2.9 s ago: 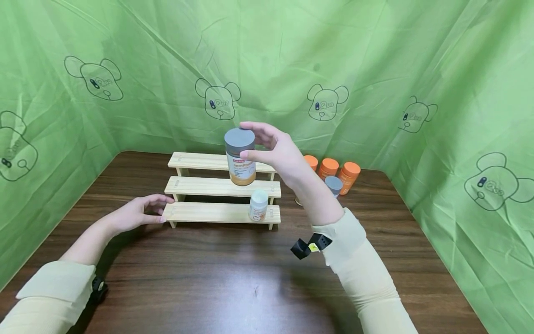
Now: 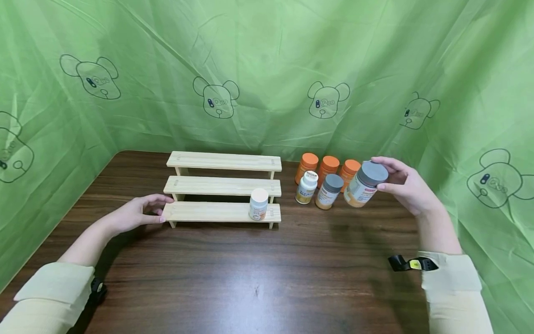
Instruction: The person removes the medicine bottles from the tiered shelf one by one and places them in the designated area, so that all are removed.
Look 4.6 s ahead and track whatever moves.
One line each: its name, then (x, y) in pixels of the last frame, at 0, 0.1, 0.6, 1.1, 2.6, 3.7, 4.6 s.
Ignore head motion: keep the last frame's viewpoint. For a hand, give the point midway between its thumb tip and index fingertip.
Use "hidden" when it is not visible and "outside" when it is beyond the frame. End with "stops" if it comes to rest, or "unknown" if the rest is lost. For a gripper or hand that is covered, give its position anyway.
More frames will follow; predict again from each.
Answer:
gray-capped medicine bottle: (365, 185) (366, 185) (363, 189) (356, 193) stops
right hand: (375, 174) (376, 175) (375, 180) (366, 184) (364, 179) (356, 165) (313, 171)

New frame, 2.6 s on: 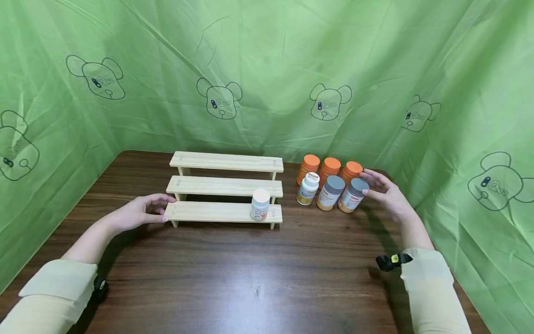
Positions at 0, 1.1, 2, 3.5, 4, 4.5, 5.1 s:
right hand: (365, 181) (358, 167) (315, 171) (260, 197) (257, 199) (257, 200) (269, 198)

